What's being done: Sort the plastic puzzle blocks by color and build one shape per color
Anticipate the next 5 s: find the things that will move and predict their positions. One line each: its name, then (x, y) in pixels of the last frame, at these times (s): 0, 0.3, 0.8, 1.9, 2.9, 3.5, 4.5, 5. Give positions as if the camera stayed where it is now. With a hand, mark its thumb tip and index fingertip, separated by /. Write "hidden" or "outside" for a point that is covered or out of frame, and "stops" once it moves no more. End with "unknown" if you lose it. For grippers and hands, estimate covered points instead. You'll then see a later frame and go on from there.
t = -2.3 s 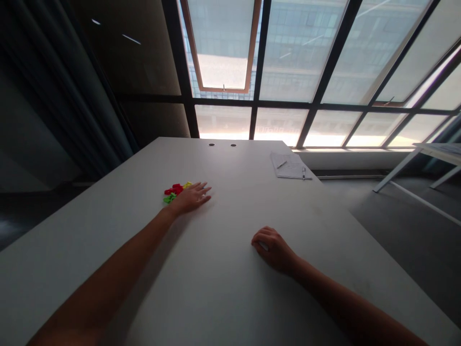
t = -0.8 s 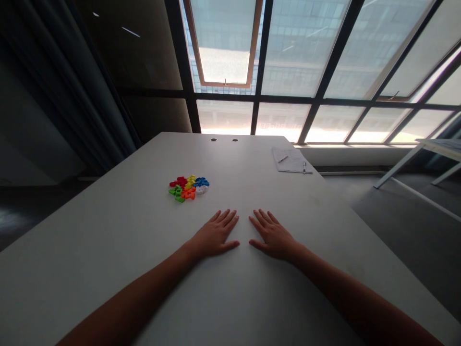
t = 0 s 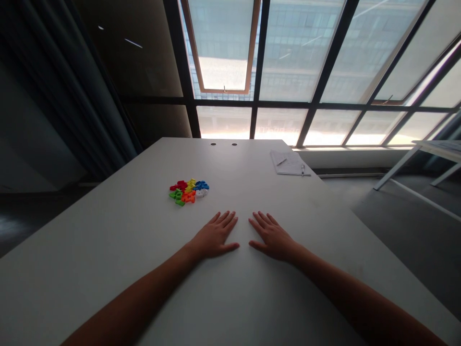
pile of colorful puzzle blocks: (188, 191) (188, 191) (194, 190) (240, 225) (239, 236) stops
blue puzzle block: hidden hidden hidden (259, 221) (266, 218) (270, 210) (270, 178) (270, 178)
left hand: (239, 247)/(241, 219) (240, 245)/(241, 220) (205, 190)/(198, 177) (254, 231)/(254, 214) (220, 213)/(223, 212) stops
right hand: (249, 244)/(248, 220) (253, 237)/(249, 225) (259, 225)/(253, 228) (266, 221)/(260, 218) (271, 218)/(265, 219) (273, 214)/(269, 214) (272, 189)/(271, 182) (272, 220)/(267, 219)

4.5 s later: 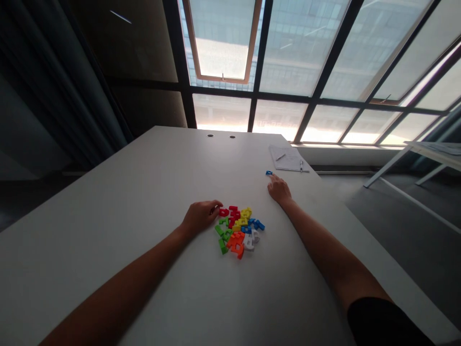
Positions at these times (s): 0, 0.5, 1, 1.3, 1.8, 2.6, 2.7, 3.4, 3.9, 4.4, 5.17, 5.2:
blue puzzle block: (259, 225) (259, 225) (265, 212) (273, 194) (268, 176) stops
blue puzzle block: (251, 221) (251, 221) (251, 221) (251, 221) (251, 221) (251, 221) (254, 223) (276, 190) (272, 177) stops
right hand: (270, 184)/(269, 177) (270, 216)/(265, 214) (269, 213)/(266, 214) (277, 195)/(274, 196) (269, 181)/(269, 178) (261, 218)/(257, 219) (258, 226)/(254, 227) (280, 191)/(274, 188) (273, 178)/(274, 177) (273, 185)/(271, 177) (254, 211)/(247, 206) (254, 211)/(247, 206)

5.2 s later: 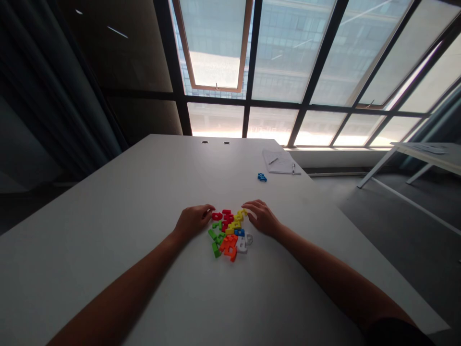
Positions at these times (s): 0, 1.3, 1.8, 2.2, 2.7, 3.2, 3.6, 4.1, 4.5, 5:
yellow puzzle block: (243, 212) (247, 206) (242, 195) (241, 177) stops
yellow puzzle block: hidden (239, 218) (239, 218) (239, 218) (239, 218) (238, 218) (247, 200) (246, 182) (243, 177) (243, 177)
right hand: (248, 214)/(241, 209) (249, 210)/(245, 205) (246, 207)/(240, 200) (236, 187)/(239, 179) (239, 189)/(240, 187) (243, 220)/(237, 219) (251, 204)/(245, 201) (249, 182)/(245, 180) (247, 179)/(244, 176) (250, 183)/(248, 175)

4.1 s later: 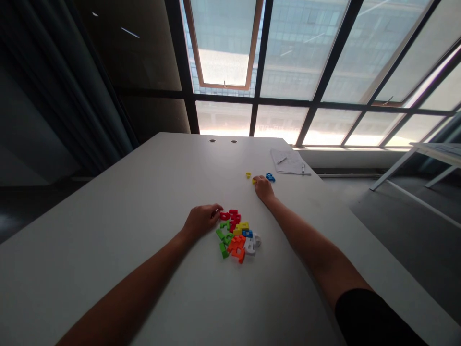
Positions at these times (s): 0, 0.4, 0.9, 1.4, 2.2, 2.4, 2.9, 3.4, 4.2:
yellow puzzle block: (244, 226) (244, 226) (244, 226) (244, 226) (245, 190) (244, 181) (243, 177) stops
red puzzle block: (237, 218) (237, 218) (237, 218) (237, 218) (237, 218) (237, 218) (237, 218) (237, 218) (250, 204)
right hand: (257, 182)/(253, 180) (255, 179)/(251, 176) (258, 183)/(255, 175) (251, 213)/(245, 216) (247, 199)/(244, 191) (240, 192)/(242, 181) (238, 187)/(241, 177) (245, 197)/(243, 195) (253, 205)/(250, 204)

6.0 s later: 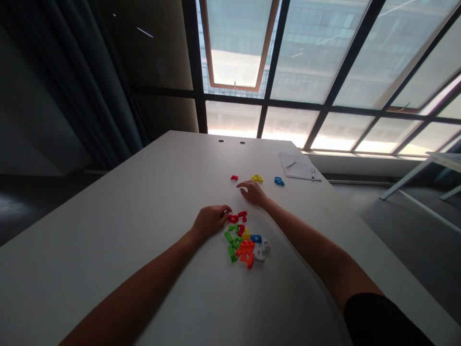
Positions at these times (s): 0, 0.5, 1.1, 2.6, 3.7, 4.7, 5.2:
red puzzle block: (243, 215) (244, 212) (237, 184) stops
red puzzle block: (233, 219) (233, 219) (233, 219) (233, 219) (231, 183) stops
red puzzle block: (241, 230) (241, 230) (241, 230) (241, 230) (241, 230) (241, 230) (244, 215)
right hand: (242, 190)/(236, 188) (249, 213)/(243, 213) (241, 186)/(237, 187) (245, 215)/(232, 215) (230, 184)/(229, 185) (253, 222)/(244, 224) (250, 216)/(243, 215)

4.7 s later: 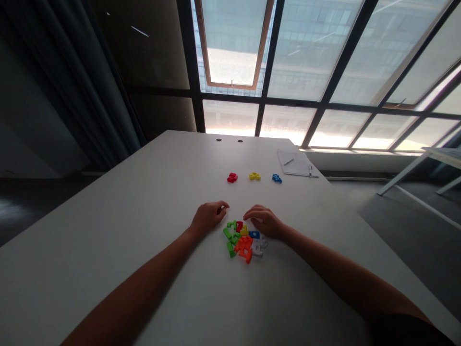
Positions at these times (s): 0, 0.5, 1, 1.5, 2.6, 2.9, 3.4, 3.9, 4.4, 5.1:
red puzzle block: (239, 226) (242, 211) (232, 200) (230, 196) (226, 177) (227, 176) (229, 178) (229, 178) stops
left hand: (224, 209)/(228, 208) (224, 208)/(227, 207) (225, 204)/(228, 199) (231, 197)/(231, 196) (223, 175)/(226, 171) (228, 180)/(233, 171) (230, 182)/(237, 176) (232, 181)/(237, 176) (229, 182)/(234, 172) (212, 199)/(211, 199)
right hand: (251, 218)/(242, 220) (249, 213)/(241, 212) (242, 204)/(234, 197) (246, 201)/(240, 197) (243, 202)/(238, 201) (243, 201)/(238, 201) (243, 201)/(238, 201) (242, 202)/(238, 201) (243, 202)/(238, 201) (237, 223)/(231, 225)

